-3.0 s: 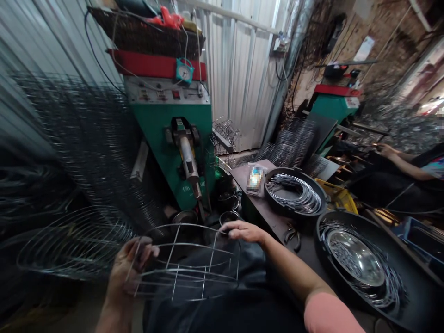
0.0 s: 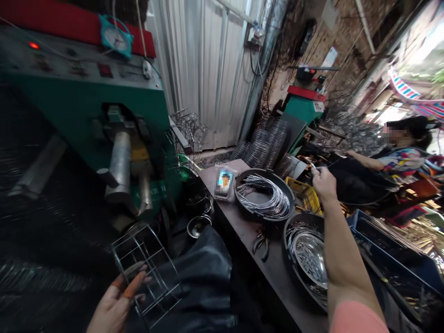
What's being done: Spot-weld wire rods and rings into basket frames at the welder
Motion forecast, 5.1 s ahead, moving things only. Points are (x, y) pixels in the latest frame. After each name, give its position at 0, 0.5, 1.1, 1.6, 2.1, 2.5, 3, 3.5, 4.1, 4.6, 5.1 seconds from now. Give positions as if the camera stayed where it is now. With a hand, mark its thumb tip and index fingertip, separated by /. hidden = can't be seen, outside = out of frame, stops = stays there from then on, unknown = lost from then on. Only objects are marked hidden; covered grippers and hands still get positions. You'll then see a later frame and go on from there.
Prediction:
round wire basket frame: (146, 274) (120, 276) (118, 278) (126, 267) (129, 280) (115, 298) (111, 273) (115, 257) (117, 251) (117, 248) (118, 246)
long U-shaped wire handle: hidden (195, 220) (178, 231) (176, 267) (156, 269) (156, 258) (162, 236) (159, 228) (160, 215) stops
left hand: (147, 282)/(142, 269) (106, 268)/(109, 262) (99, 270)/(103, 266) (109, 263)/(111, 259) (112, 269)/(118, 263) (106, 290)/(110, 280) (103, 257)/(104, 255) (107, 237)/(109, 239) (111, 234)/(113, 235) (112, 229)/(114, 230) (113, 227)/(114, 230)
right hand: (312, 169)/(312, 172) (244, 212)/(239, 209) (217, 231)/(215, 229) (192, 265)/(194, 266) (165, 271)/(158, 269) (171, 244)/(169, 242) (178, 222)/(178, 221) (174, 217)/(176, 216) (176, 207)/(174, 208) (172, 207)/(171, 209) (172, 204)/(172, 207)

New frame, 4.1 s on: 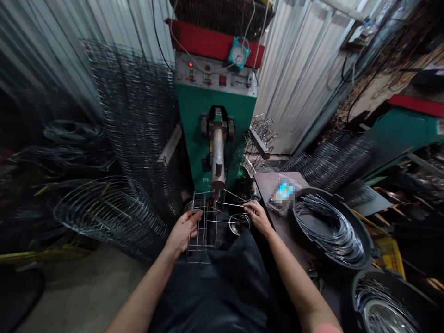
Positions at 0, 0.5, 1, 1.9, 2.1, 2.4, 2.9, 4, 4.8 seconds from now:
round wire basket frame: (203, 228) (202, 225) (202, 223) (203, 223) (205, 224) (202, 222) (204, 219) (205, 215) (204, 222)
long U-shaped wire handle: (230, 209) (229, 209) (229, 208) (235, 209) (239, 208) (243, 206) (231, 204) (229, 200) (229, 206)
left hand: (203, 213)/(200, 212) (204, 209)/(201, 209) (204, 207)/(201, 208) (205, 208)/(201, 208) (207, 209)/(202, 209) (204, 208)/(198, 208) (203, 206)/(200, 206) (205, 197)/(201, 199) (205, 205)/(200, 206)
right hand: (245, 207)/(242, 207) (241, 205)/(238, 207) (241, 203)/(238, 204) (255, 207)/(254, 199) (260, 209)/(255, 200) (264, 215)/(261, 212) (239, 204)/(236, 204) (235, 197)/(233, 198) (236, 203)/(234, 204)

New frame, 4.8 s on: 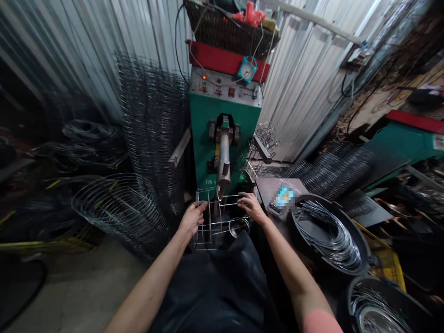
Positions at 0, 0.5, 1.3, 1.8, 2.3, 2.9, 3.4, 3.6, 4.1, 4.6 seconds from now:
round wire basket frame: (207, 219) (191, 256) (206, 300) (213, 260) (214, 249) (216, 228) (214, 221) (215, 221) (213, 220) (211, 217)
long U-shaped wire handle: (232, 206) (241, 217) (261, 219) (248, 221) (249, 219) (244, 207) (237, 199) (238, 196) (237, 197) (236, 191)
left hand: (210, 203)/(205, 205) (177, 233)/(175, 234) (186, 261)/(193, 256) (173, 261)/(189, 253) (210, 261)/(203, 239) (216, 226)/(205, 221) (214, 213)/(204, 211) (214, 212)/(204, 210) (214, 210)/(205, 208) (210, 208)/(200, 207)
right hand: (238, 204)/(236, 204) (265, 228)/(264, 228) (294, 285)/(287, 294) (265, 223)/(264, 226) (241, 221)/(241, 221) (237, 204)/(239, 206) (232, 194)/(234, 196) (231, 192)/(233, 195) (231, 193)/(232, 194) (228, 189)/(228, 191)

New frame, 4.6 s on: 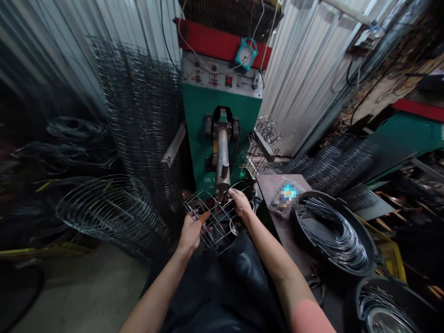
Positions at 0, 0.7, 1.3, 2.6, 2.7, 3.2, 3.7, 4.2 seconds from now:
round wire basket frame: (211, 221) (209, 218) (213, 220) (192, 269) (194, 267) (215, 298) outside outside
long U-shaped wire handle: (237, 192) (233, 188) (235, 189) (237, 213) (239, 209) (235, 236) (225, 216) (213, 224)
left hand: (210, 212)/(199, 210) (209, 205)/(202, 205) (210, 205)/(203, 206) (179, 246)/(180, 238) (173, 253)/(176, 243) (168, 251)/(158, 217) (206, 212)/(207, 200) (201, 219)/(204, 211)
right hand: (228, 190)/(228, 192) (225, 186)/(226, 189) (226, 187)/(228, 190) (257, 221)/(260, 215) (266, 226)/(270, 212) (240, 241)/(244, 235) (243, 204)/(239, 203) (230, 216)/(226, 214)

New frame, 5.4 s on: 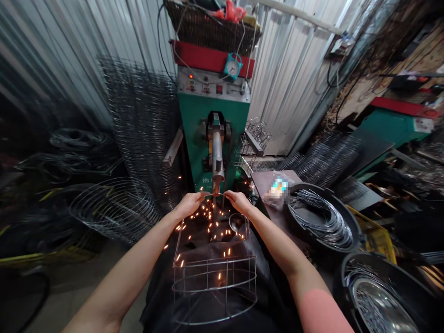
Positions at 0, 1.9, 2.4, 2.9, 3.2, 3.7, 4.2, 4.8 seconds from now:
round wire basket frame: (214, 289) hidden (207, 264) (199, 268) (202, 263) (191, 257) (193, 246) (195, 237)
long U-shaped wire handle: (214, 205) hidden (228, 211) (221, 225) (227, 225) (220, 217) (219, 212) (216, 205)
small bent wire piece: hidden hidden hidden hidden (346, 272) (230, 218) (227, 209) (222, 200)
right hand: (227, 197)/(223, 197) (335, 251)/(331, 245) (379, 327)/(366, 322) unknown

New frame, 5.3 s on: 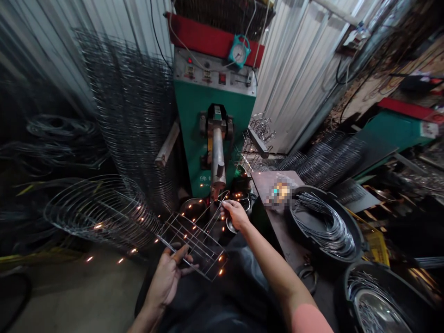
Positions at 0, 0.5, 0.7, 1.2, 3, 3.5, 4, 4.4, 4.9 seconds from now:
round wire basket frame: (191, 245) (193, 249) (193, 247) (194, 245) (199, 272) (194, 266) (192, 268) (191, 270) (192, 276)
long U-shaped wire handle: (214, 209) (212, 212) (210, 211) (228, 216) (217, 222) (224, 223) (226, 225) (224, 225) (224, 231)
small bent wire piece: (221, 204) (218, 210) (217, 209) (235, 217) (223, 225) hidden hidden hidden hidden
small bent wire piece: hidden hidden hidden hidden hidden (280, 246) (231, 234) stops
left hand: (189, 250)/(182, 246) (193, 252)/(187, 251) (191, 251)/(184, 251) (191, 272)/(185, 259) (182, 283)/(179, 283) (183, 284)/(181, 277) (182, 290)/(180, 280) (179, 288)/(178, 280) (163, 287)/(153, 273)
right hand: (223, 205)/(223, 208) (220, 244)/(216, 247) (217, 243)/(215, 246) (220, 273)/(213, 273) unknown

